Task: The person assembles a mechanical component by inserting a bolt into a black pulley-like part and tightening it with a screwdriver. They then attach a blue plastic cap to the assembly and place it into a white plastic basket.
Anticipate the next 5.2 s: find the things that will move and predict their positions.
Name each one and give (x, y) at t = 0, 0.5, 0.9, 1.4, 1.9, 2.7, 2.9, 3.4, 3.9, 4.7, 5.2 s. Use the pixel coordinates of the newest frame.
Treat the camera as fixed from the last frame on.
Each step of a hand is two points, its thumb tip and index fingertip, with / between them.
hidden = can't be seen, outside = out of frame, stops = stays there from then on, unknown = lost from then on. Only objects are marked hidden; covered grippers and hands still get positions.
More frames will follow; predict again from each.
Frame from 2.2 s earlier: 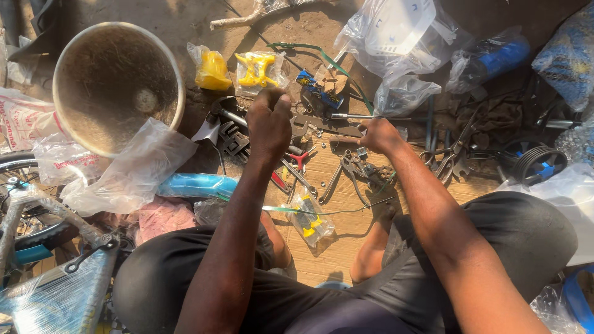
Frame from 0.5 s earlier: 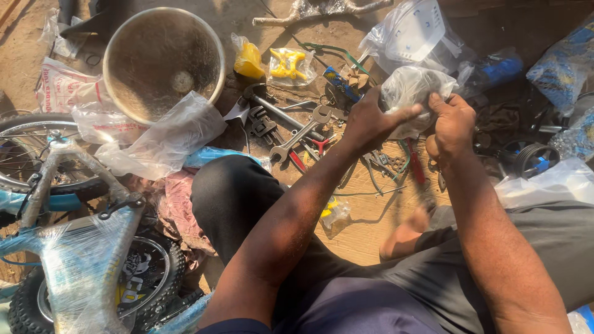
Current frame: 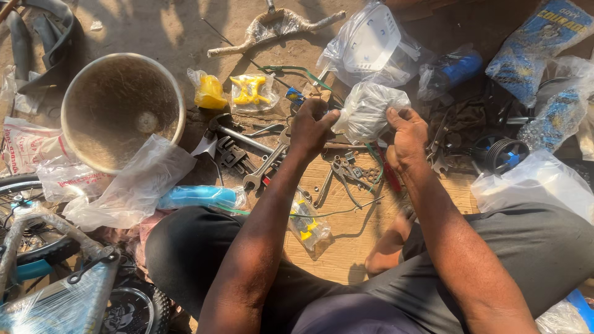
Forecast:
small translucent plastic bag: (371, 110) (363, 102) (357, 142) (358, 152) (367, 150) (363, 154) (352, 162) (362, 162) (367, 131) (360, 159) (363, 153)
left hand: (338, 117)/(327, 112) (343, 116)/(334, 106) (352, 134)/(353, 119) (361, 145)/(358, 135) (367, 143)/(359, 131) (351, 131)/(344, 130) (352, 126)/(345, 123) (361, 141)/(355, 135) (343, 103)/(335, 108) (347, 139)/(344, 123) (368, 127)/(359, 123)
right hand: (391, 110)/(390, 110) (393, 112)/(396, 105) (364, 134)/(357, 117) (371, 138)/(364, 127) (370, 135)/(364, 127) (374, 138)/(368, 128) (361, 142)/(355, 127) (367, 131)/(363, 132) (391, 106)/(387, 107) (360, 142)/(363, 140) (371, 119)/(368, 123)

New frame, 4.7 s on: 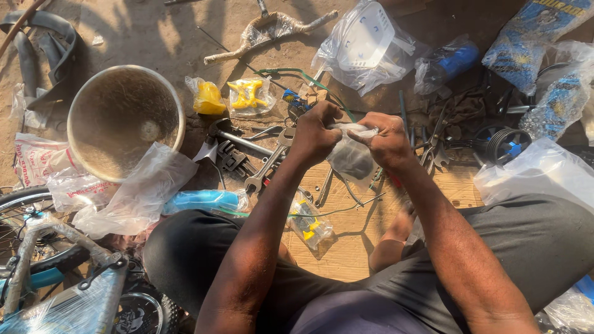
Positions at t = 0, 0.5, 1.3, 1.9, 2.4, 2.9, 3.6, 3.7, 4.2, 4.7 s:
small translucent plastic bag: (353, 151) (355, 145) (362, 124) (343, 182) (341, 172) (340, 165) (353, 161) (352, 158) (352, 147) (356, 159)
left hand: (339, 131)/(335, 116) (358, 118)/(349, 114) (357, 138)/(351, 120) (329, 165)/(325, 165) (325, 143)/(333, 155) (325, 137)/(317, 150) (351, 143)/(340, 132) (350, 146)/(341, 136) (327, 127)/(321, 128) (356, 146)/(346, 137)
right hand: (352, 133)/(355, 132) (362, 110)/(359, 115) (394, 85)/(384, 85) (345, 149)/(339, 156) (339, 156)/(344, 152) (342, 150)/(345, 151) (356, 136)/(359, 134) (356, 138)/(360, 136) (358, 129)/(359, 131) (357, 123)/(357, 124)

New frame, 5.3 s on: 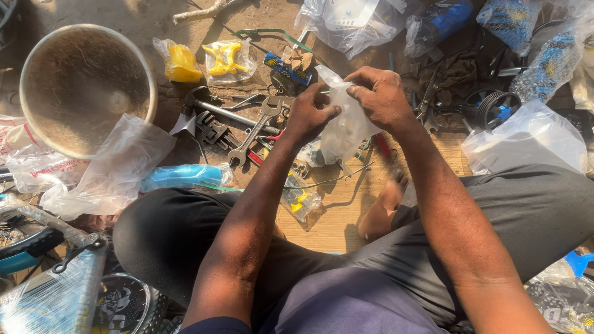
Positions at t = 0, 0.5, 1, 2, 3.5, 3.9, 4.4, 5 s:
small translucent plastic bag: (344, 121) (344, 119) (347, 103) (243, 150) (254, 150) (192, 179) (186, 152) (186, 152)
white plastic basket: (529, 142) (529, 142) (566, 152) (349, 82) (298, 68) (302, 89) (292, 78) (251, 76)
large clear plastic wrapper: (524, 142) (524, 142) (556, 148) (359, 78) outside hidden hidden hidden
left hand: (337, 110)/(326, 87) (340, 103)/(341, 98) (337, 91)/(336, 89) (239, 88)/(243, 71) (257, 70)/(246, 88) (261, 105)/(238, 101) (292, 89)/(277, 88) (271, 93)/(265, 90)
right hand: (353, 91)/(349, 83) (368, 93)/(371, 88) (496, 160)/(498, 155) (421, 35)/(416, 47) (542, 51)/(579, 17) (340, 88)/(351, 61) (328, 102)/(338, 80) (319, 163)/(318, 141)

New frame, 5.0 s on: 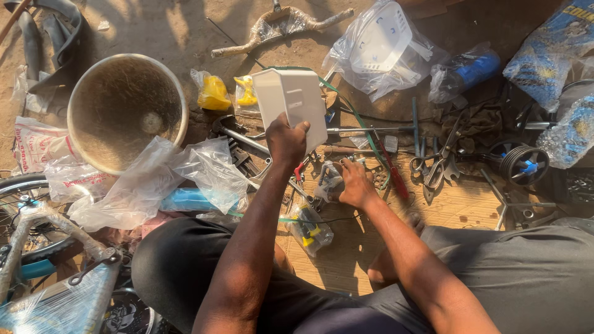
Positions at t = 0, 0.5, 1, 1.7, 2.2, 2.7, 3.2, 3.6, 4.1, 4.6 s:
clear packet with black part: (330, 182) (339, 168) (383, 146) (386, 139) stops
white plastic basket: (291, 107) (299, 131) (297, 130) (303, 129) (345, 191) stops
small silver bolt: hidden hidden hidden (344, 158) (376, 143) (371, 142) (380, 150) (376, 148) (368, 136) (358, 137)
small dark metal bracket plate: hidden hidden hidden (346, 163) (372, 165) (374, 155) (381, 163) (380, 160) (370, 151) hidden
left hand: (307, 124)/(301, 120) (303, 149)/(305, 144) (303, 150)/(306, 147) (322, 143)/(313, 131) (374, 146)/(374, 136) (365, 147)/(369, 135) (370, 155)/(377, 147) (368, 149)/(373, 142) (361, 135)/(361, 134) (364, 138)/(363, 130)
right hand: (341, 193)/(342, 171) (344, 188)/(349, 164) (371, 169)/(367, 166) (348, 159)/(349, 151) (375, 154)/(375, 146) (378, 147)/(375, 138) (392, 145)/(375, 138) (387, 136)/(369, 134) (378, 143)/(379, 128) (365, 151)/(362, 141)

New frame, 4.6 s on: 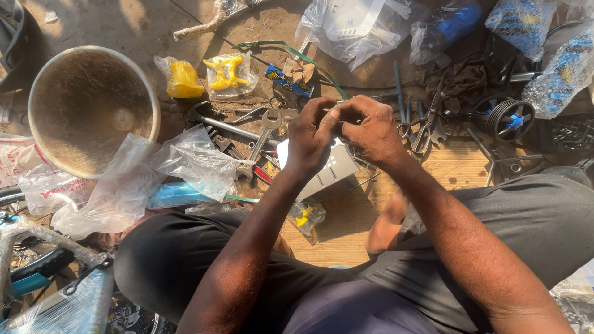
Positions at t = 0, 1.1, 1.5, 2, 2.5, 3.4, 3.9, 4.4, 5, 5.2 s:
clear packet with black part: (364, 109) (364, 109) (364, 109) (364, 109) (364, 109) (364, 116) (369, 106) (377, 105) stops
white plastic basket: (325, 167) (325, 167) (325, 167) (325, 167) (313, 154) (274, 98) (275, 128) (279, 135) (280, 134) (277, 131)
left hand: (335, 110)/(334, 103) (341, 99)/(357, 114) (332, 97)/(343, 112) (340, 112)/(342, 119) (299, 155)/(295, 139) (258, 134)/(258, 133) (240, 139)/(236, 138) (248, 140)/(241, 138) (252, 140)/(237, 135) (246, 129)/(232, 119)
right hand: (339, 124)/(335, 114) (354, 124)/(360, 121) (344, 127)/(341, 120) (341, 140)/(340, 135) (362, 140)/(366, 138) (360, 138)/(358, 113) (372, 108)/(376, 98) (328, 141)/(323, 128) (315, 131)/(313, 128) (322, 136)/(310, 126)

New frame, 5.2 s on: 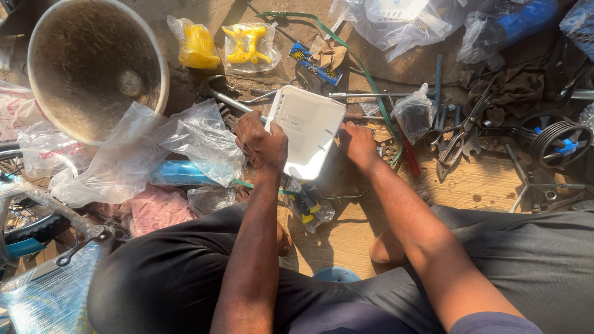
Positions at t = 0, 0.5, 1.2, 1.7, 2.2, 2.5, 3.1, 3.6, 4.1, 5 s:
white plastic basket: (304, 131) (313, 131) (314, 153) (314, 153) (314, 153) (314, 153) (318, 137) (315, 144) (311, 145) (343, 144)
small silver bolt: hidden hidden (410, 143) (380, 154) (378, 137) (360, 145) (350, 135) (348, 134) (345, 146) (324, 120)
small dark metal bracket plate: hidden hidden (406, 157) (379, 163) (377, 148) (360, 151) (349, 142) (347, 141) (346, 149) hidden
left hand: (271, 125)/(257, 111) (309, 121)/(303, 112) (399, 151)/(398, 148) (375, 164)/(376, 157) (375, 150)/(377, 140) (356, 146)/(357, 141) (344, 140)/(346, 137) (341, 139)/(343, 136) (336, 142)/(336, 138) (324, 129)/(323, 120)
right hand: (350, 138)/(338, 125) (347, 131)/(349, 128) (420, 155)/(420, 155) (387, 164)/(381, 153) (382, 143)/(381, 137) (363, 144)/(362, 135) (350, 128)/(351, 141) (346, 129)/(344, 141) (345, 134)/(344, 145) (396, 115)/(394, 114)

